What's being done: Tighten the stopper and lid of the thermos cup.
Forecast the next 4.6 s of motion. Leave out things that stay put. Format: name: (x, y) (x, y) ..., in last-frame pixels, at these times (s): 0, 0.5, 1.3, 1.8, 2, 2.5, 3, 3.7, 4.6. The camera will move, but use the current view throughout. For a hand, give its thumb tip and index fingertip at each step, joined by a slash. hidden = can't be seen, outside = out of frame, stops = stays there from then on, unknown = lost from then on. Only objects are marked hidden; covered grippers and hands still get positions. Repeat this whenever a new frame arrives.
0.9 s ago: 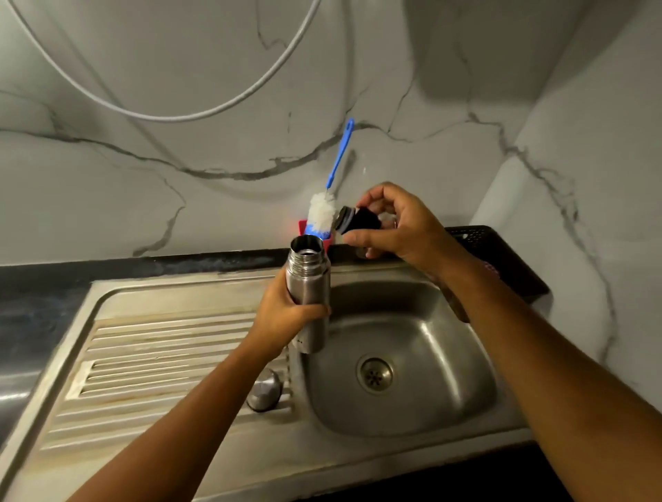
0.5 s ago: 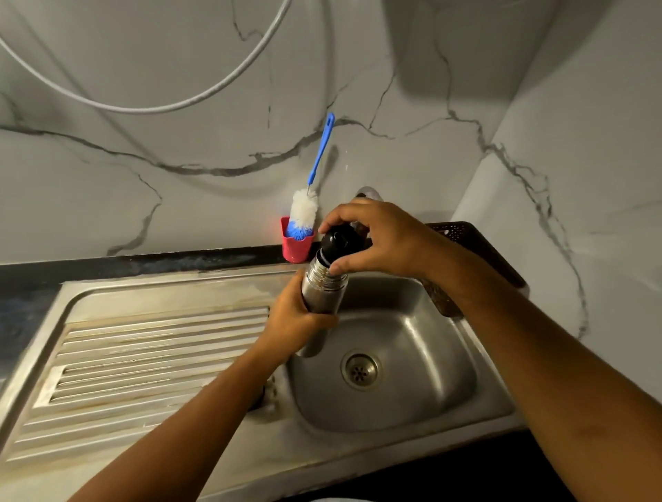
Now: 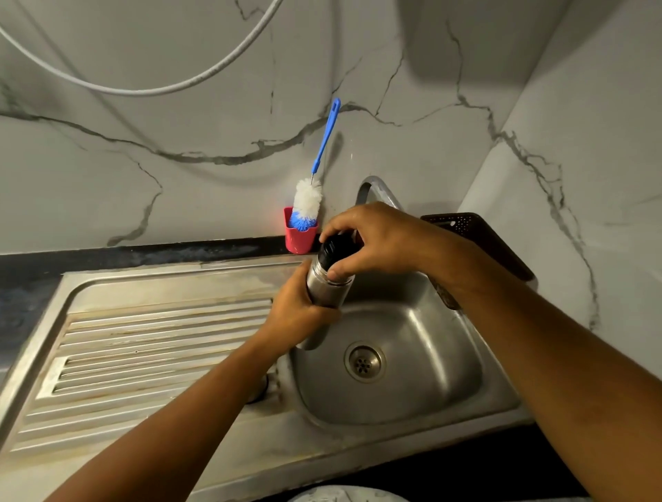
stainless steel thermos body: (322, 299) (323, 299) (320, 307) (326, 321) (320, 309) (322, 315) (317, 316) (315, 319) (187, 325)
black thermos stopper: (337, 252) (334, 248) (331, 245) (336, 251) (337, 251) (329, 249) (327, 253) (327, 260) (170, 270)
steel thermos cup lid: (258, 388) (258, 388) (258, 388) (258, 388) (258, 388) (258, 388) (258, 388) (258, 388) (247, 379)
left hand: (341, 315)/(330, 267) (342, 309)/(331, 265) (342, 314)/(331, 272) (344, 329)/(343, 284) (352, 315)/(334, 268) (345, 318)/(333, 271) (342, 316)/(326, 273) (352, 317)/(323, 273) (220, 313)/(180, 288)
right hand: (327, 273)/(320, 242) (334, 274)/(315, 232) (307, 262)/(333, 234) (306, 274)/(304, 247) (299, 248)/(320, 245) (304, 273)/(299, 245) (298, 276)/(300, 228) (301, 269)/(305, 256) (249, 399)/(234, 356)

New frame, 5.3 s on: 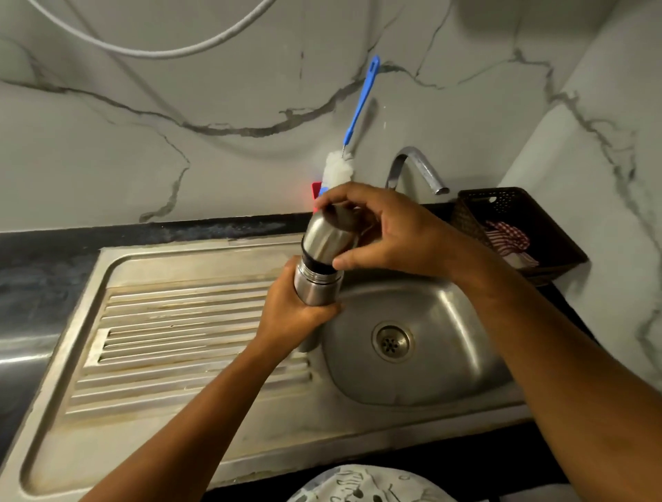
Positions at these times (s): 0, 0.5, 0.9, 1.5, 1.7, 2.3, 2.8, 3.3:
stainless steel thermos body: (314, 301) (326, 301) (322, 301) (324, 304) (332, 311) (343, 321) (298, 304) (183, 319)
steel thermos cup lid: (330, 235) (335, 249) (326, 250) (330, 250) (340, 255) (348, 254) (279, 248) (147, 272)
left hand: (343, 306)/(321, 260) (354, 300)/(336, 262) (352, 300)/(327, 249) (356, 301)/(331, 253) (365, 308)/(345, 261) (371, 318)/(354, 272) (331, 287)/(294, 248) (213, 303)/(176, 272)
right hand: (336, 262)/(319, 203) (301, 259)/(353, 227) (332, 271)/(317, 221) (317, 277)/(325, 220) (313, 277)/(336, 223) (319, 255)/(327, 236) (244, 251)/(271, 216) (140, 308)/(148, 251)

